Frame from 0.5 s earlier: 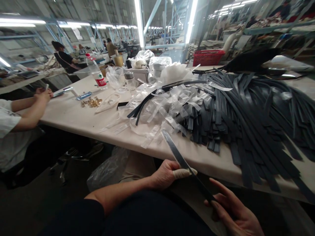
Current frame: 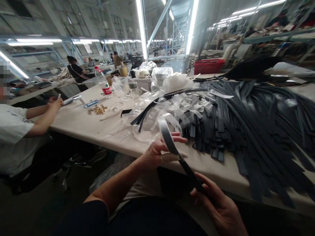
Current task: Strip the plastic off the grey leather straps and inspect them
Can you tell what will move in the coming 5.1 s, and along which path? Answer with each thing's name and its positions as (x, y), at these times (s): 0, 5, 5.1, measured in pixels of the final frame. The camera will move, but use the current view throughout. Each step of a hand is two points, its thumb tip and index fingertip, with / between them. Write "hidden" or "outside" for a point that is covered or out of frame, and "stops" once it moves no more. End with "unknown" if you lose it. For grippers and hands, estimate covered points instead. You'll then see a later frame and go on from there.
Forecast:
grey leather strap: (191, 176) (156, 180) (161, 190)
clear plastic sleeve: (171, 143) (166, 192) (171, 200)
left hand: (180, 160)/(186, 155) (152, 129)/(157, 130) (166, 145)/(171, 146)

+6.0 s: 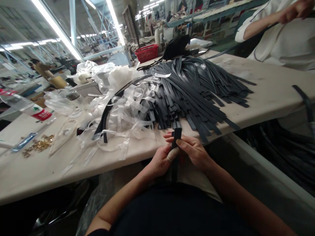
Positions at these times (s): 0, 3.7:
right hand: (175, 140)/(165, 141) outside

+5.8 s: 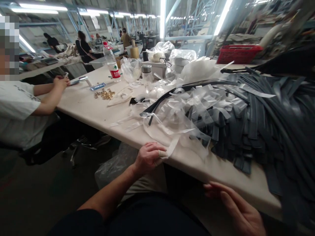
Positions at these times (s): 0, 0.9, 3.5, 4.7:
grey leather strap: hidden hidden outside (210, 198)
clear plastic sleeve: (175, 141) (185, 144) (223, 170) (188, 158)
left hand: (167, 159)/(167, 157) (190, 183)/(188, 189) (245, 195)/(241, 197) (200, 169)/(199, 170)
right hand: (221, 191)/(211, 184) (183, 157)/(181, 159) outside (209, 203)/(208, 218)

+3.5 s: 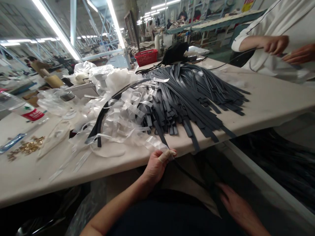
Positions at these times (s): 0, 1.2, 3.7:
grey leather strap: (202, 186) (159, 169) (157, 176)
clear plastic sleeve: (157, 144) (134, 153) (125, 129)
left hand: (171, 151)/(173, 153) (142, 155)/(146, 156) (151, 164)/(157, 158)
right hand: (213, 189)/(207, 182) (161, 173)/(167, 183) unknown

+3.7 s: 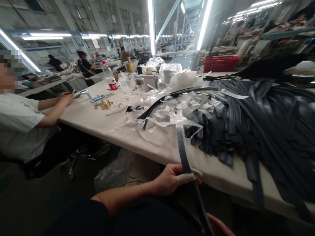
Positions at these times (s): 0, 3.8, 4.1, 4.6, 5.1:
grey leather strap: (196, 193) hidden outside outside outside
clear plastic sleeve: (179, 128) (216, 171) (225, 180) (253, 176) outside
left hand: (196, 177)/(200, 175) (173, 101)/(175, 100) (170, 100)/(173, 97) (173, 105)/(173, 99) (196, 130)/(194, 120)

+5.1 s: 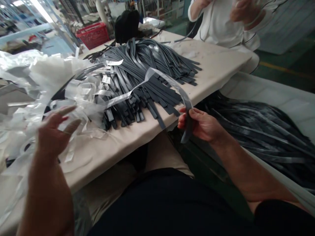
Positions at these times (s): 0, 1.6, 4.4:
grey leather strap: (188, 121) (152, 156) (145, 153)
clear plastic sleeve: (157, 73) (123, 131) (114, 137)
left hand: (88, 121)/(84, 112) (143, 148)/(148, 144) (133, 152)/(142, 147)

